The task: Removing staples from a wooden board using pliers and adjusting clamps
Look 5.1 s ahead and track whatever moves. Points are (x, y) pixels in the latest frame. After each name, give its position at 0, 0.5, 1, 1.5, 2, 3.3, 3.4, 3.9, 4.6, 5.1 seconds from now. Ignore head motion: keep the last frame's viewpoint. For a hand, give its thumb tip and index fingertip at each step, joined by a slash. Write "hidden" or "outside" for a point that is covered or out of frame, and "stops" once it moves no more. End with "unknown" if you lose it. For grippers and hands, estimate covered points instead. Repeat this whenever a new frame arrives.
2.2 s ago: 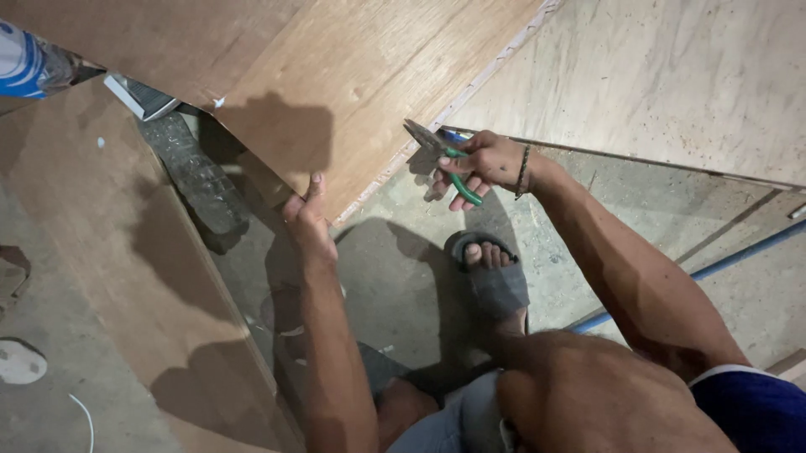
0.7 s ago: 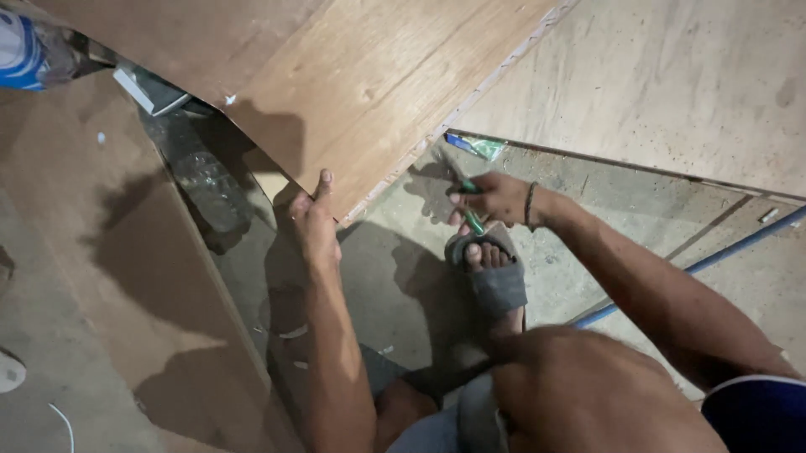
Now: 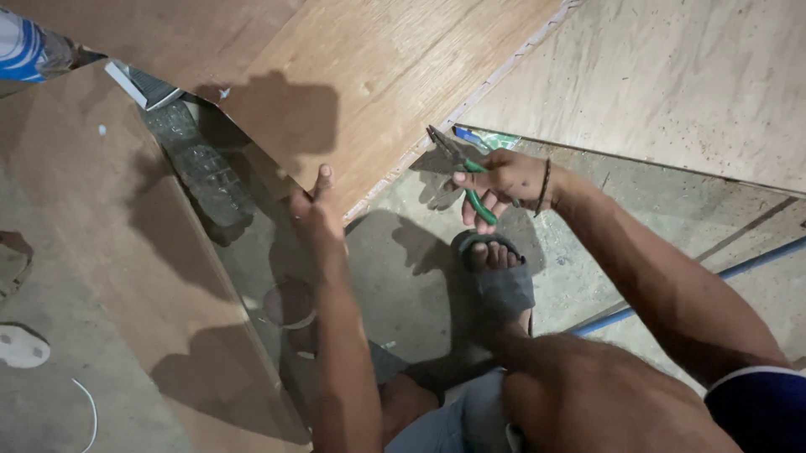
green-handled needle-nose pliers: (462, 165) (454, 174) (453, 169) (452, 164) (452, 162) (512, 222) (517, 205) (484, 152) (475, 146) (463, 159)
left hand: (326, 165)/(296, 174) (408, 39)/outside (415, 46)/outside (414, 43)/outside (412, 44)/outside (415, 304)/(410, 303) (386, 311)/(393, 292) (416, 115)/(409, 102) (421, 62)/(421, 55) (417, 70)/(417, 64)
right hand: (456, 179)/(466, 201) (456, 173)/(456, 211) (453, 183)/(434, 200) (453, 183)/(436, 198) (431, 195)/(456, 204) (520, 251)/(496, 229) (513, 219)/(519, 227) (477, 166)/(486, 185) (474, 173)/(476, 184) (456, 193)/(478, 201)

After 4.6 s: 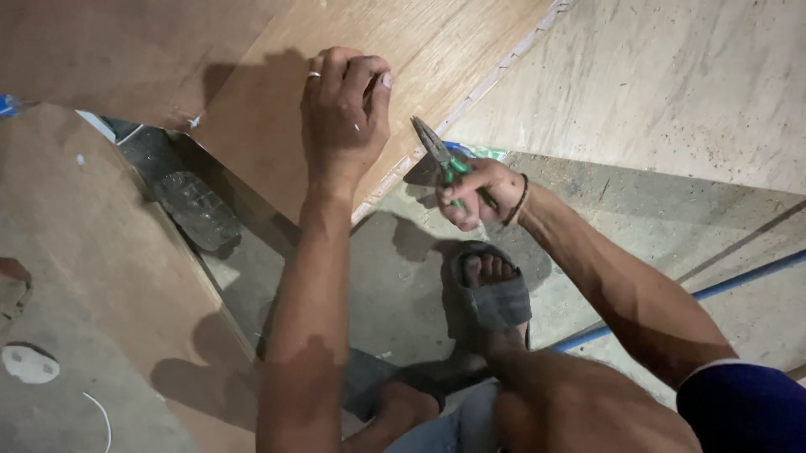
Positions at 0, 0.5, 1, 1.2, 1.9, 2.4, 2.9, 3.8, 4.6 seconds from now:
green-handled needle-nose pliers: (447, 161) (442, 169) (420, 161) (418, 172) (451, 230) (472, 210) (455, 169) (447, 171) (466, 189)
left hand: (384, 77)/(383, 71) (379, 87)/(377, 82) (372, 86)/(372, 79) (368, 86)/(374, 80) (428, 184)/(425, 161) (297, 126)/(329, 129) (378, 48)/(360, 55) (370, 52)/(352, 62) (400, 111)/(395, 102)
right hand: (447, 188)/(450, 200) (436, 205)/(458, 212) (440, 175)/(445, 167) (429, 191)/(440, 186) (455, 247)/(475, 266) (467, 226)/(457, 236) (452, 173)/(446, 211) (450, 194)/(450, 187) (459, 218)/(469, 220)

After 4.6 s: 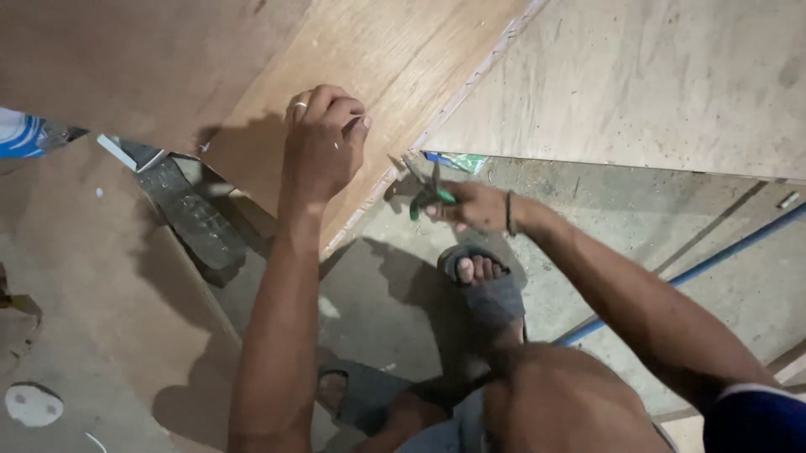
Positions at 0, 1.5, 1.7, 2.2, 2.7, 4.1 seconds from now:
green-handled needle-nose pliers: (431, 191) (441, 264) (479, 257) (469, 165) (438, 156) (404, 206)
plywood board assembly with stapled edge: (350, 106) (350, 106) (350, 106) (350, 106) (343, 101) (326, 146)
left hand: (365, 124)/(359, 116) (443, 264)/(444, 245) (402, 264)/(395, 277) (405, 230)/(374, 227) (316, 241)/(306, 221) (354, 180)/(370, 147)
right hand: (425, 217)/(437, 220) (465, 290)/(457, 287) (491, 272)/(465, 253) (470, 179)/(454, 188) (435, 159)/(435, 193) (408, 220)/(390, 237)

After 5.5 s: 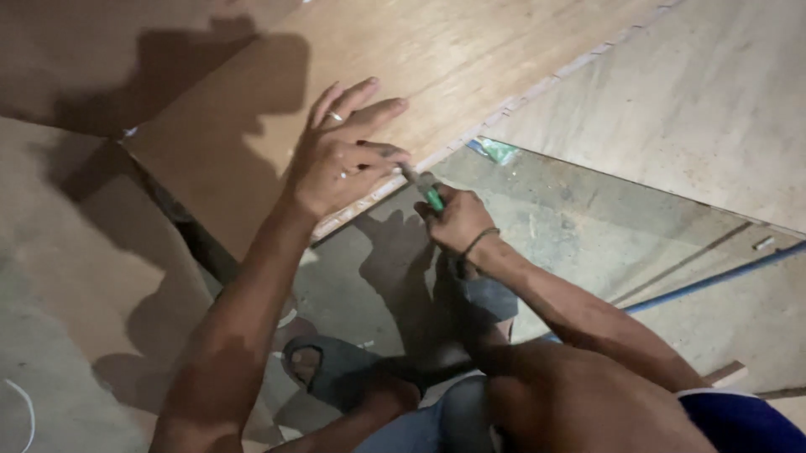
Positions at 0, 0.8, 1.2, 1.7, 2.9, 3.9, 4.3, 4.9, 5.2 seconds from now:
green-handled needle-nose pliers: (428, 191) (464, 261) (467, 187) (454, 178) (442, 173) (484, 200) (463, 180) stops
left hand: (402, 165)/(392, 168) (383, 310)/(380, 303) (430, 211)/(412, 186) (427, 151)/(432, 142) (417, 159)/(413, 145) (371, 308)/(360, 288) (435, 193)/(448, 133) (447, 149)/(451, 140) (443, 146)/(442, 150)
right hand: (426, 213)/(438, 212) (473, 293)/(451, 251) (468, 206)/(467, 224) (457, 191)/(432, 206) (455, 191)/(464, 175) (494, 227)/(481, 227) (463, 192)/(459, 215) (469, 194)/(446, 207) (468, 194)/(442, 206)

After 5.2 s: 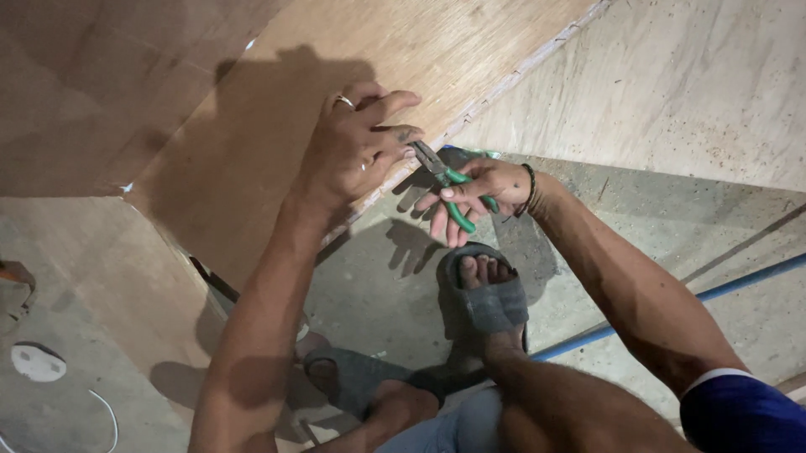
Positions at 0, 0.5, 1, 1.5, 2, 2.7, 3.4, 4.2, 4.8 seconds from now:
green-handled needle-nose pliers: (445, 176) (444, 173) (443, 177) (438, 164) (434, 181) (436, 169) (440, 167) (456, 162) (446, 173)
left hand: (411, 151)/(410, 155) (410, 148)/(418, 137) (402, 145)/(410, 145) (398, 156)/(401, 151) (407, 164)/(412, 140) (413, 155)/(390, 108) (417, 175)/(404, 130) (400, 171)/(407, 124) (470, 215)/(444, 208)
right hand: (446, 195)/(424, 209) (434, 193)/(436, 209) (434, 201)/(453, 210) (447, 186)/(456, 167) (441, 193)/(441, 201) (441, 184)/(430, 187) (442, 171)/(446, 200) (454, 172)/(450, 195) (442, 215)/(455, 215)

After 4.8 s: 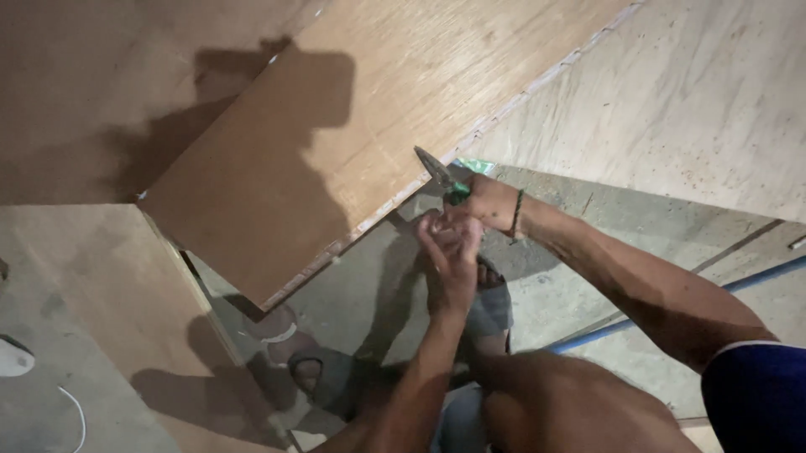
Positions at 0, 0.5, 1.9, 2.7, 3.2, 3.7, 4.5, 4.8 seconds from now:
green-handled needle-nose pliers: (448, 182) (446, 172) (482, 251) (510, 200) (477, 176) (480, 167) (459, 162) (453, 162)
left hand: (471, 225)/(445, 216) (464, 179)/(467, 182) (476, 265)/(468, 208) (475, 310)/(446, 307) (450, 175)/(434, 148) (452, 156)/(437, 133) (489, 173)/(473, 201) (472, 171)/(461, 183)
right hand: (443, 223)/(455, 224) (447, 204)/(456, 203) (495, 275)/(495, 280) (522, 227)/(494, 213) (476, 189)/(484, 206) (474, 176)/(484, 202) (451, 211)/(458, 207) (452, 197)/(455, 196)

